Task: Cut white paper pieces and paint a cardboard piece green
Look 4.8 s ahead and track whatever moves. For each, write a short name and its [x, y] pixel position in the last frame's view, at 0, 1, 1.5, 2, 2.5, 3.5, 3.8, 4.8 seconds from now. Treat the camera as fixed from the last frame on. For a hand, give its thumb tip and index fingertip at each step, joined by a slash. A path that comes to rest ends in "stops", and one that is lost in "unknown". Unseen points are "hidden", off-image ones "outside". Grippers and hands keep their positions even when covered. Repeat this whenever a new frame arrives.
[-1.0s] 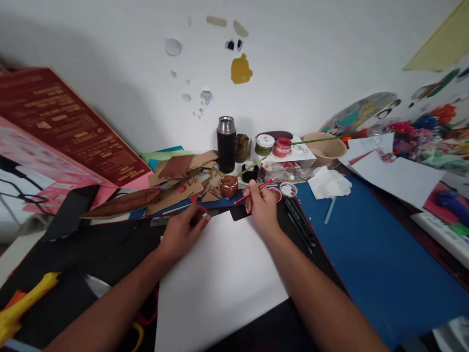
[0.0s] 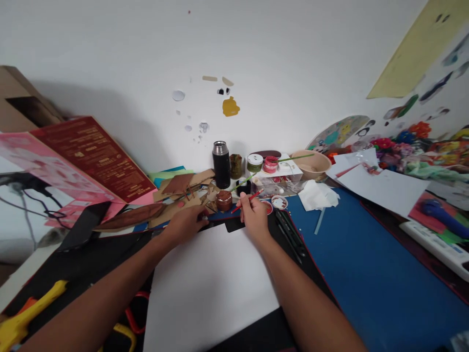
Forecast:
red pencil: [247, 201] [243, 203] [236, 209] [237, 215] [230, 209] [224, 214] stops
large white paper sheet with notched edge: [210, 284] [210, 284] [206, 276] [208, 271] [206, 271] [215, 283] [218, 289] [201, 288]
small white button: [204, 218] [181, 216] stops
left hand: [207, 220]/[208, 218] [181, 220]/[182, 207] [180, 231]/[173, 247] [181, 234]/[169, 251] [182, 236]/[168, 253] [190, 240]/[192, 234] [193, 245]/[195, 236] [162, 224]/[165, 217]
right hand: [242, 192]/[238, 207] [235, 196]/[232, 210] [233, 196]/[230, 212] [235, 209]/[236, 223] [232, 214]/[230, 214] [239, 223]/[237, 223] [239, 228]/[235, 230] [231, 251]/[225, 251]

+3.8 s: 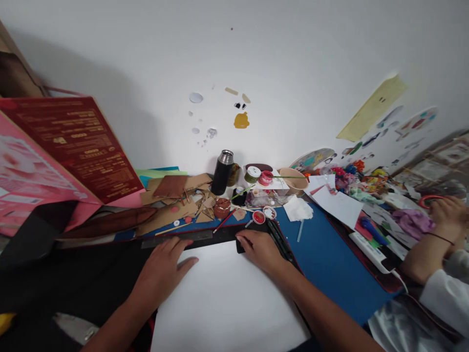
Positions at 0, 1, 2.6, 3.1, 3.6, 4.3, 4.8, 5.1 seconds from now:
large white paper sheet with notched edge: [226, 297] [213, 298] [216, 309] stops
scissors with red and yellow handles: [92, 332] [92, 332] hidden hidden [169, 275] [205, 281] [240, 250] [238, 251]
left hand: [192, 254]/[192, 244] [167, 233]/[166, 225] unknown
right hand: [240, 236]/[234, 238] [234, 259]/[227, 259] [237, 257]/[230, 256] [237, 257]/[230, 256] [238, 252]/[232, 256] [221, 295]/[202, 293] [246, 257]/[237, 266] [247, 255]/[236, 269]

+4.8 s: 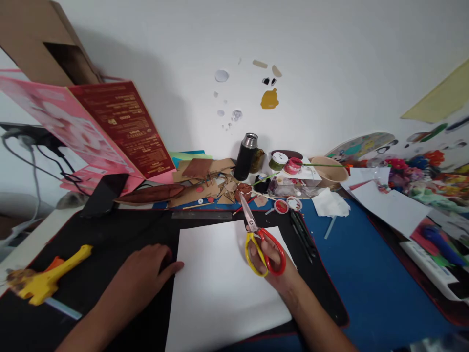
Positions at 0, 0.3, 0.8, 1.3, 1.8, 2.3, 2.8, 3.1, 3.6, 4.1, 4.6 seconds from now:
large white paper sheet with notched edge: [227, 282] [227, 280] [183, 269] [163, 260] [163, 251] [152, 237] [157, 248] [162, 248] [164, 253] stops
scissors with red and yellow handles: [256, 235] [254, 234] [256, 239] [238, 261] [238, 261] [237, 253] [237, 254] [226, 261] [223, 262] [222, 260] [222, 258]
left hand: [180, 259]/[170, 265] [191, 280]/[188, 258] [148, 244]/[153, 228] [153, 173]/[152, 184] [156, 173]/[151, 182] [141, 161]/[136, 172] [153, 165]/[148, 176] [156, 165]/[151, 176] [161, 170]/[154, 182] [161, 175]/[154, 187] [159, 177]/[154, 187]
right hand: [260, 240]/[251, 248] [261, 239]/[251, 251] [272, 242]/[247, 244] [262, 261]/[228, 256] [264, 273]/[227, 261] [274, 258]/[223, 251] [242, 256]/[222, 256] [225, 269]/[213, 272] [215, 271]/[213, 278] [213, 269]/[211, 276] [212, 266]/[214, 279]

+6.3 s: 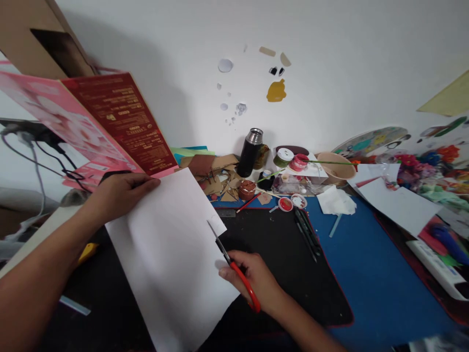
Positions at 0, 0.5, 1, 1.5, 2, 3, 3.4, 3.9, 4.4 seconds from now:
large white paper sheet with notched edge: [171, 256] [173, 259] [176, 263] [178, 265] [179, 268] [114, 266] [97, 306] [104, 300] [109, 284]
scissors with red and yellow handles: [230, 261] [234, 268] [236, 271] [235, 265] [232, 265] [243, 276] [241, 281] [239, 281] [238, 274]
left hand: [158, 181]/[155, 188] [157, 181]/[152, 191] [162, 184]/[159, 191] [163, 189]/[162, 194] [163, 191]/[162, 196] [130, 166]/[126, 175] [172, 181]/[168, 187] [188, 186]/[185, 190] [190, 179]/[188, 183]
right hand: [215, 273]/[221, 276] [223, 305]/[224, 282] [225, 299]/[232, 286] [220, 272]/[232, 284] [215, 275]/[229, 282] [239, 295]/[228, 289] [235, 300]/[225, 293] [234, 307]/[225, 292] [236, 296]/[225, 284]

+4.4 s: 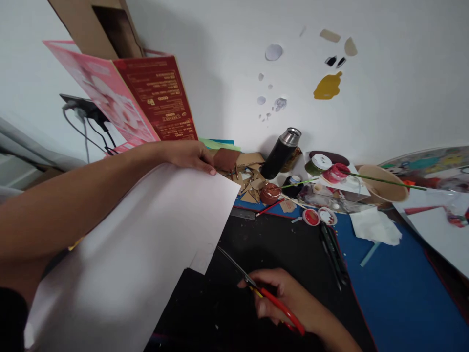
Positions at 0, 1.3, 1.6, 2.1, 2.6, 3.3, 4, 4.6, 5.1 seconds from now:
large white paper sheet with notched edge: [132, 264] [141, 264] [142, 264] [140, 266] [140, 267] [137, 267] [135, 271] [132, 273] [133, 275]
scissors with red and yellow handles: [254, 285] [252, 282] [251, 283] [250, 284] [248, 284] [245, 285] [244, 288] stops
left hand: [216, 175]/[212, 177] [223, 186]/[219, 188] [223, 186]/[215, 187] [223, 186]/[216, 188] [223, 186]/[216, 188] [220, 187]/[214, 190] [218, 188]/[215, 192] [218, 192]/[215, 194] [217, 192]/[210, 196]
right hand: [251, 312]/[237, 290] [243, 309]/[234, 289] [242, 310]/[233, 288] [242, 310]/[233, 290] [239, 306]/[233, 292] [231, 308]/[237, 301] [234, 327]/[235, 302] [235, 338]/[231, 304] [226, 321]/[239, 310]

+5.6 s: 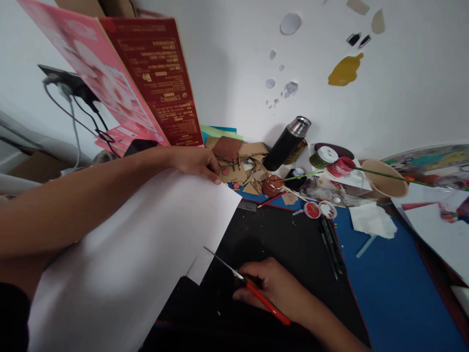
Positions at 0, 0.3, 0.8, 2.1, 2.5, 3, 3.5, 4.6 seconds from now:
large white paper sheet with notched edge: [132, 266] [132, 266] [133, 268] [185, 239] [211, 245] [220, 252] [224, 255] [221, 247]
scissors with red and yellow handles: [243, 280] [243, 281] [245, 283] [265, 258] [273, 249] [284, 255] stops
left hand: [219, 185]/[216, 187] [219, 185]/[214, 187] [221, 185]/[215, 185] [197, 151]/[188, 159] [204, 173]/[198, 180] [209, 179]/[206, 184] [236, 204]/[242, 196] [244, 217]/[252, 209]
right hand: [228, 304]/[243, 298] [228, 309]/[244, 300] [241, 341]/[238, 300] [251, 268]/[253, 269] [271, 253]/[267, 241] [272, 221]/[266, 225] [264, 220]/[264, 229] [260, 211]/[265, 223]

